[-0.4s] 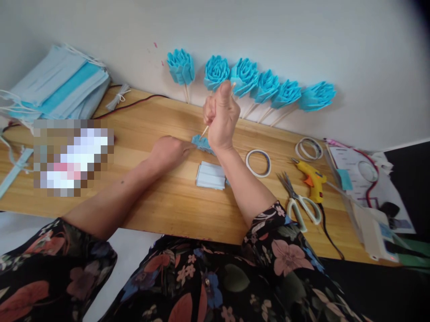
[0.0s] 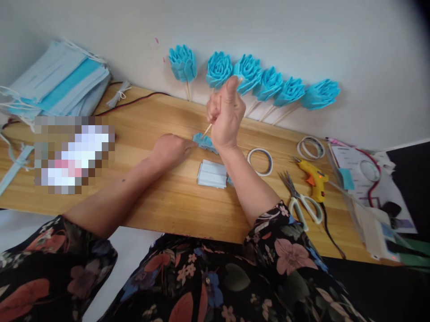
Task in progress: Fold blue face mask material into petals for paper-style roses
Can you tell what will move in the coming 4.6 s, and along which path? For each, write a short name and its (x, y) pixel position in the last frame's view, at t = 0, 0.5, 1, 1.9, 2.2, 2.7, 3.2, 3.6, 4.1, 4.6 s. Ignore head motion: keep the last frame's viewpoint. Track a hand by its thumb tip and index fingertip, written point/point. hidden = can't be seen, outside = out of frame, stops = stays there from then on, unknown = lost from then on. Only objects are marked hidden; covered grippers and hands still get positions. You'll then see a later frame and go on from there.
thin wooden stick: (222, 106) (229, 100) (219, 106) (234, 100) (222, 110) (221, 109) (232, 102) (230, 103) (215, 106) (250, 111)
right hand: (248, 70)/(225, 109) (254, 72)/(226, 108) (242, 72)/(220, 106) (249, 74)/(228, 106) (229, 89)/(216, 114) (236, 84)/(217, 112) (259, 79)/(229, 110) (250, 77)/(224, 109) (241, 69)/(220, 105) (288, 85)/(250, 113)

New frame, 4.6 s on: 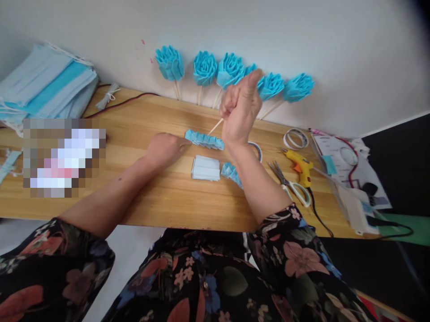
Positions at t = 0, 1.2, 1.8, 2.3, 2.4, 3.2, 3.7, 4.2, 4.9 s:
thin wooden stick: (235, 104) (228, 105) (232, 105) (235, 105) (243, 102) (232, 125) (236, 125) (244, 118) (240, 124)
left hand: (183, 144)/(187, 146) (188, 146)/(194, 144) (187, 146)/(194, 145) (188, 145)/(195, 145) (188, 146)/(194, 145) (196, 149)/(200, 147) (197, 148)/(199, 148) (197, 149)/(201, 149) (195, 145)/(197, 147)
right hand: (265, 77)/(236, 106) (253, 77)/(228, 105) unknown

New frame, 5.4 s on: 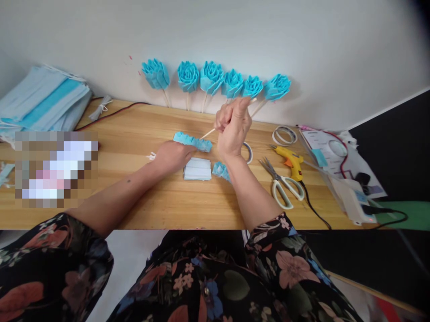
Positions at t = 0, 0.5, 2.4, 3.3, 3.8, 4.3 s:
thin wooden stick: (226, 120) (217, 123) (240, 119) (230, 123) stops
right hand: (251, 107)/(225, 123) (236, 105)/(219, 125) (269, 105)/(238, 120) (257, 109)/(231, 123) (265, 106)/(233, 121) (260, 101)/(233, 122)

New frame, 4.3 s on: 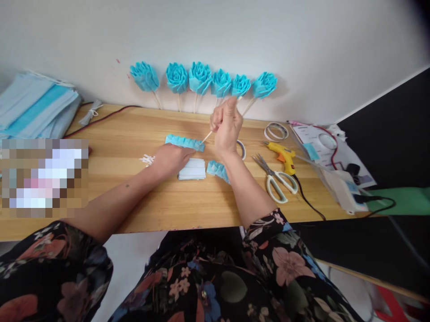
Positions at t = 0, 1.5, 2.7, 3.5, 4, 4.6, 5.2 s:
thin wooden stick: (222, 120) (289, 115) hidden hidden hidden hidden hidden
left hand: (187, 153)/(192, 152) (189, 152)/(191, 149) (188, 154)/(189, 152) (188, 155)/(192, 152) (188, 152)/(188, 153) (187, 154)/(184, 158) (187, 153)/(182, 158)
right hand: (247, 98)/(223, 120) (283, 124)/(284, 120) (310, 155)/(301, 149) (292, 172)/(286, 170) (259, 217)/(255, 227) (241, 212)/(246, 229) (240, 215)/(240, 230)

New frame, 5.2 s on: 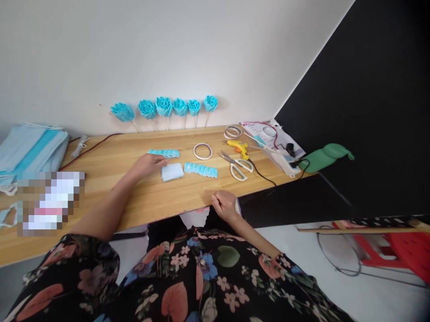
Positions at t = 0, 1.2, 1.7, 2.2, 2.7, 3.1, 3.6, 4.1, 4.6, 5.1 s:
thin white tape roll: (203, 151) (215, 146) (200, 141) (189, 138) (178, 133) (173, 132) (179, 132) (182, 134) (177, 133) (173, 133)
white-handled scissors: (234, 164) (235, 161) (223, 137) (202, 129) (211, 126) (193, 149) (191, 150) (192, 148) (190, 156) (198, 153)
left hand: (167, 161)/(164, 167) (207, 148)/(207, 148) (189, 142)/(187, 149) (178, 139)/(181, 147) (163, 130)/(172, 139) (159, 129)/(167, 137) (169, 134)/(176, 139) (178, 140)/(181, 140) (169, 137)/(173, 143) (163, 133)/(166, 146)
right hand: (213, 195)/(216, 207) (238, 166)/(239, 157) (223, 135)/(214, 137) (199, 128)/(196, 137) (204, 134)/(205, 126) (204, 149)/(188, 155) (198, 149)/(184, 156) (200, 144)/(185, 154) (203, 156)/(182, 161) (208, 149)/(193, 160)

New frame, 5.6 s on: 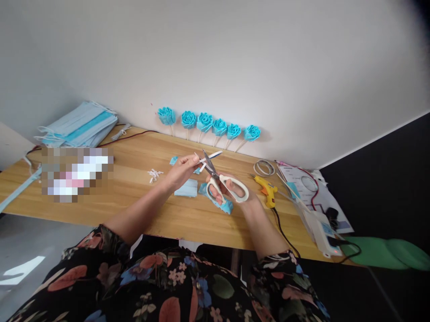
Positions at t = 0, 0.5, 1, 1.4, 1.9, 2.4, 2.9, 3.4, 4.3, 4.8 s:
left hand: (199, 157)/(199, 166) (202, 159)/(204, 163) (203, 160)/(205, 165) (203, 160)/(203, 166) (200, 155)/(200, 160) (201, 155)/(201, 160) (206, 159)/(203, 167) (206, 163)/(208, 165) (199, 153)/(195, 163) (203, 157)/(197, 169)
right hand: (228, 182)/(208, 183) (230, 176)/(208, 180) (229, 180)/(208, 181) (231, 187)/(208, 182) (225, 193)/(206, 186) (227, 183)/(213, 180) (227, 183)/(211, 179) (225, 181)/(210, 177) (232, 184)/(215, 180) (227, 184)/(210, 182)

